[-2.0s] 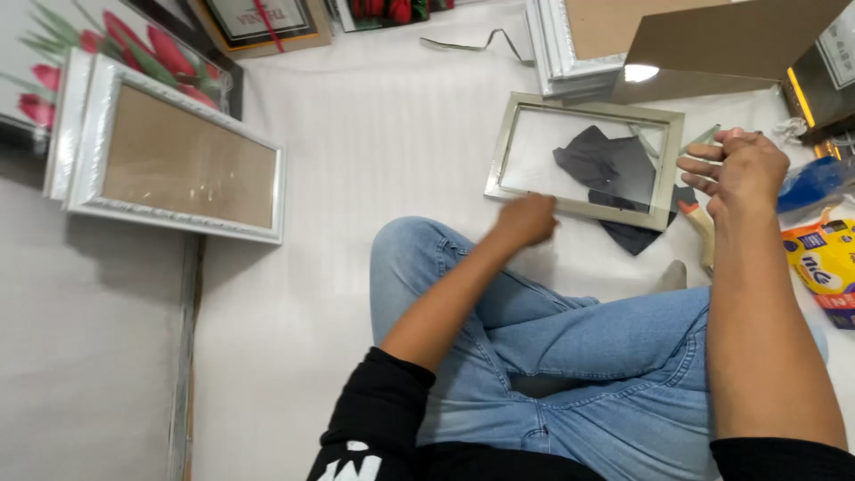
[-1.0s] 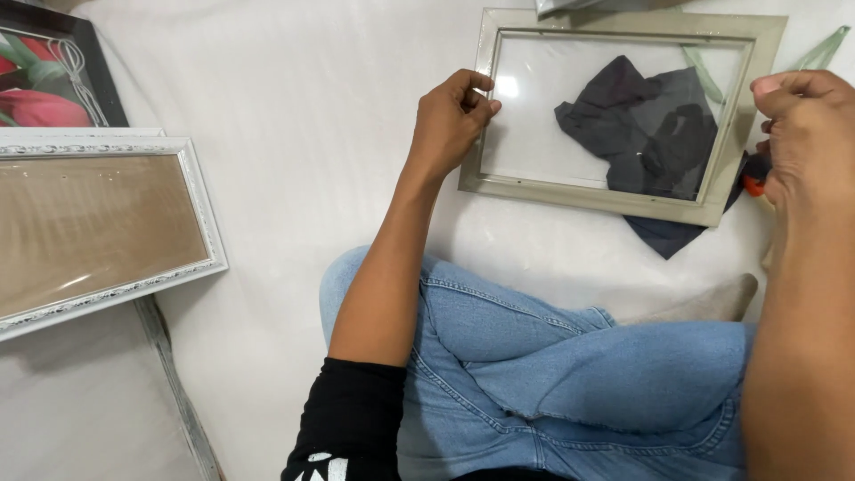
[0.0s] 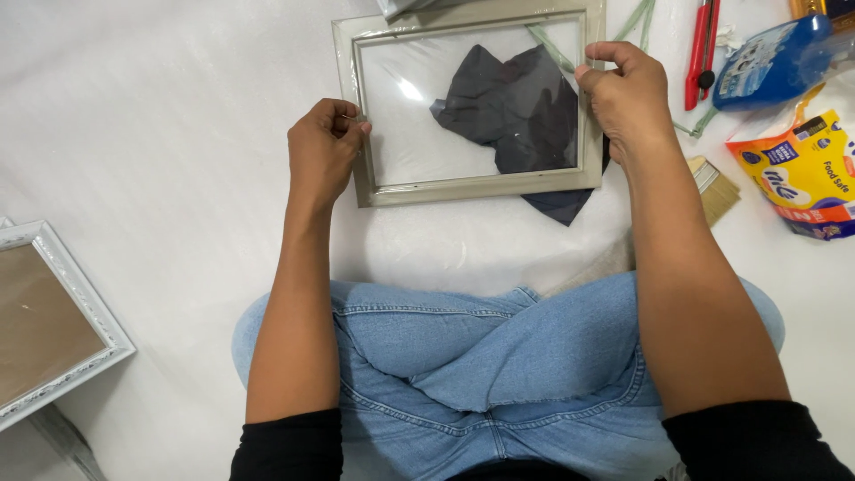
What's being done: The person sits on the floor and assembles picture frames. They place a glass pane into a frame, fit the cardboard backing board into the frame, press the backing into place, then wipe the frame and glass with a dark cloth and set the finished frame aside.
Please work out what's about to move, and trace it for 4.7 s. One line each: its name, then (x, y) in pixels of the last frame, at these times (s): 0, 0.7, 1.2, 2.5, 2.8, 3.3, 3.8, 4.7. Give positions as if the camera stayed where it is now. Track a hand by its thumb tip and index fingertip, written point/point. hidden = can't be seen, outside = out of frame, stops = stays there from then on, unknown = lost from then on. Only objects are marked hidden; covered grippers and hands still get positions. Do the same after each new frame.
clear plastic film: (473, 103) (481, 108) (479, 105) (474, 111) (475, 115) (467, 119) (477, 114) (473, 120)
left hand: (365, 127)/(362, 117) (372, 130)/(366, 135) (385, 138)/(367, 117) (363, 131)/(334, 102) (374, 130)/(350, 124) (361, 132)/(339, 124) (366, 139)/(341, 118) (365, 140)/(345, 124)
right hand: (584, 74)/(587, 52) (580, 83)/(589, 70) (576, 90)/(600, 66) (580, 101)/(599, 76) (589, 92)/(583, 79) (586, 103)/(578, 85) (595, 94)/(587, 93) (603, 102)/(587, 100)

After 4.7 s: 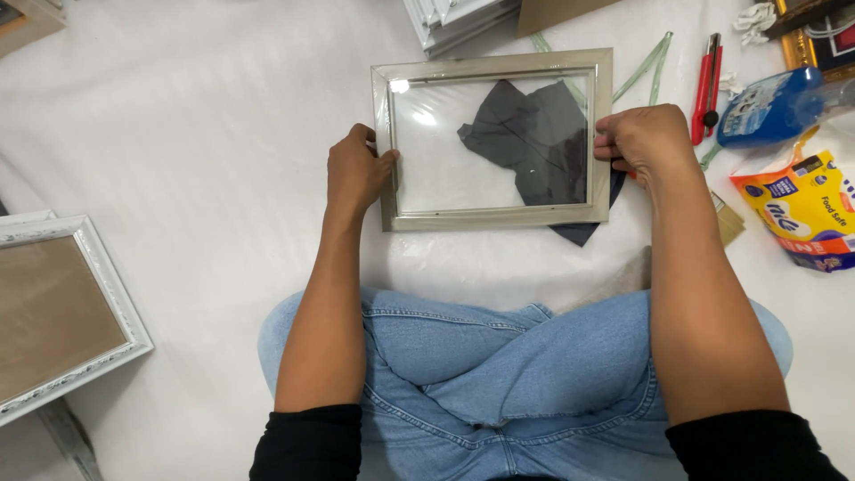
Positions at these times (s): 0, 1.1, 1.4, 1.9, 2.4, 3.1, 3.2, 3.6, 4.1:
clear plastic film: (493, 142) (494, 138) (494, 140) (495, 137) (495, 141) (474, 139) (472, 141) (470, 142) (479, 138)
left hand: (392, 156)/(374, 141) (394, 153)/(371, 139) (390, 160)/(377, 105) (402, 149)/(391, 106) (395, 120)/(384, 100) (293, 90)/(309, 102) (295, 91)/(311, 102) (301, 90)/(319, 102) (333, 98)/(348, 107)
right hand: (612, 130)/(597, 128) (594, 116)/(592, 120) (598, 117)/(593, 120) (597, 124)/(597, 121) (608, 112)/(603, 120) (592, 137)/(616, 122) (597, 137)/(614, 129) (598, 140)/(608, 146) (601, 89)/(609, 91)

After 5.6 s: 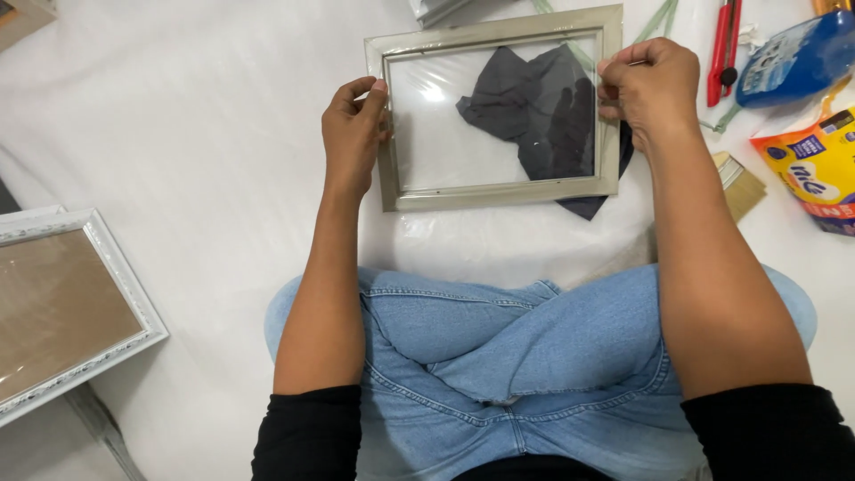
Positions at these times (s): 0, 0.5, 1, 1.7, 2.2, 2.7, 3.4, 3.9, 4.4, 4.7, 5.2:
left hand: (380, 85)/(382, 84) (364, 104)/(373, 84) (373, 104)/(369, 85) (371, 100)/(364, 92) (372, 99)/(362, 90) (373, 107)/(354, 96) (378, 93)/(365, 94) (372, 84)/(364, 88) (361, 65)/(371, 92) (358, 67)/(369, 88) (359, 63)/(369, 85)
right hand: (604, 66)/(616, 64) (599, 72)/(602, 69) (598, 78)/(605, 72) (608, 86)/(596, 72) (604, 93)/(594, 80) (606, 87)/(596, 71) (605, 88)/(598, 70) (602, 50)/(628, 47) (622, 14)/(605, 58) (624, 20)/(611, 39) (630, 26)/(618, 32)

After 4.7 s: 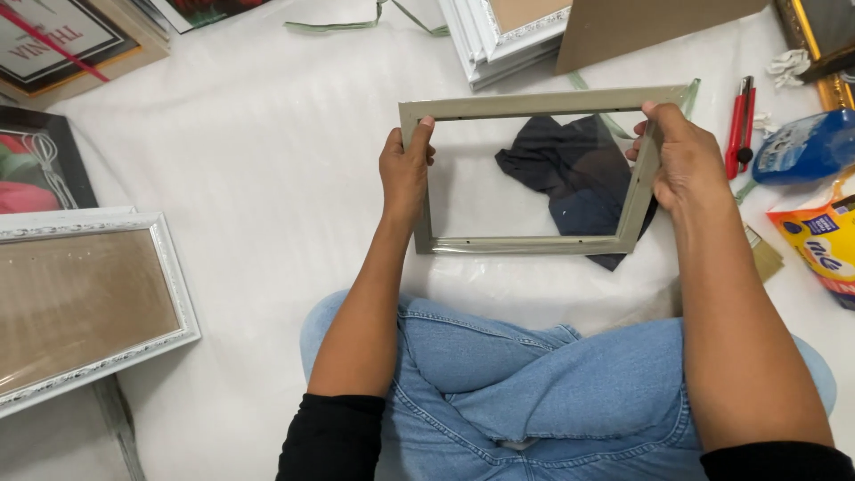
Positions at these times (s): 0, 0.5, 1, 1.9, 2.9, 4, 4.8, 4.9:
grey-beige picture frame with glass: (537, 174) (539, 176) (542, 176) (554, 182) (537, 188) (508, 196) stops
clear plastic film: (537, 174) (539, 176) (541, 174) (544, 178) (536, 185) (519, 189) stops
left hand: (428, 121)/(432, 139) (429, 118)/(432, 137) (443, 103)/(416, 64) (449, 113)/(450, 93) (411, 125)/(415, 154) (428, 127)/(419, 143) stops
right hand: (657, 104)/(644, 118) (662, 109)/(651, 113) (661, 107)/(653, 107) (658, 106)/(687, 80) (630, 95)/(709, 40) (464, 120)/(470, 105) (464, 125)/(470, 110) (462, 129)/(470, 111)

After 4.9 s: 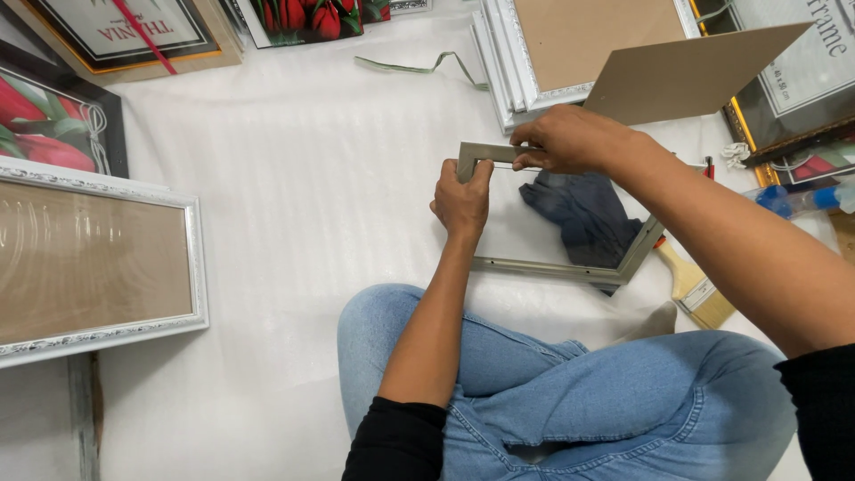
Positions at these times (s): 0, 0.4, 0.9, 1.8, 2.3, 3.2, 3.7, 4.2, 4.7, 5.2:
left hand: (489, 162)/(474, 172) (490, 164)/(474, 173) (492, 164)/(475, 174) (491, 167)/(475, 176) (489, 167)/(474, 176) (489, 161)/(477, 175) (488, 168)/(478, 168) (498, 172)/(482, 168) (495, 173)/(488, 169) (499, 166)/(492, 167)
right hand: (518, 164)/(523, 153) (520, 165)/(531, 155) (520, 165)/(525, 157) (647, 179)/(646, 171) (645, 176)/(648, 172) (671, 178)/(687, 174) (673, 186)/(671, 184) (675, 184)/(676, 184) (670, 188)/(671, 184) (669, 182)/(677, 180)

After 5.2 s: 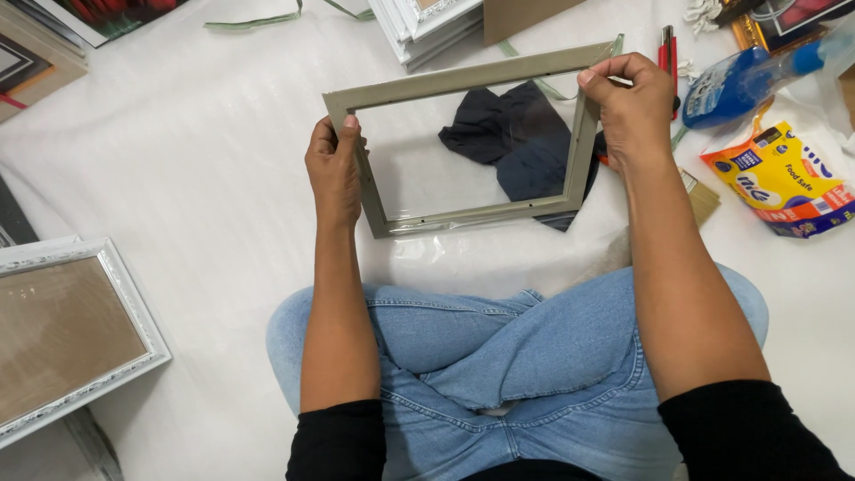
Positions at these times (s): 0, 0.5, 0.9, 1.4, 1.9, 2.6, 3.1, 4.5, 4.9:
clear plastic film: (468, 158) (470, 158) (470, 153) (477, 154) (480, 162) (478, 194) (464, 167) (463, 149) (471, 151)
left hand: (353, 120)/(357, 117) (357, 125)/(355, 121) (358, 126)/(346, 115) (366, 132)/(336, 110) (400, 199)/(374, 202) (412, 249)/(406, 248) (366, 163)/(363, 154) (458, 199)/(406, 118) (528, 245)/(537, 187)
right hand: (583, 80)/(593, 75) (582, 96)/(593, 68) (586, 93)/(610, 47) (566, 100)/(586, 54) (597, 131)/(600, 117) (555, 221)/(576, 211) (587, 121)/(576, 116) (520, 183)/(578, 97) (558, 183)/(561, 182)

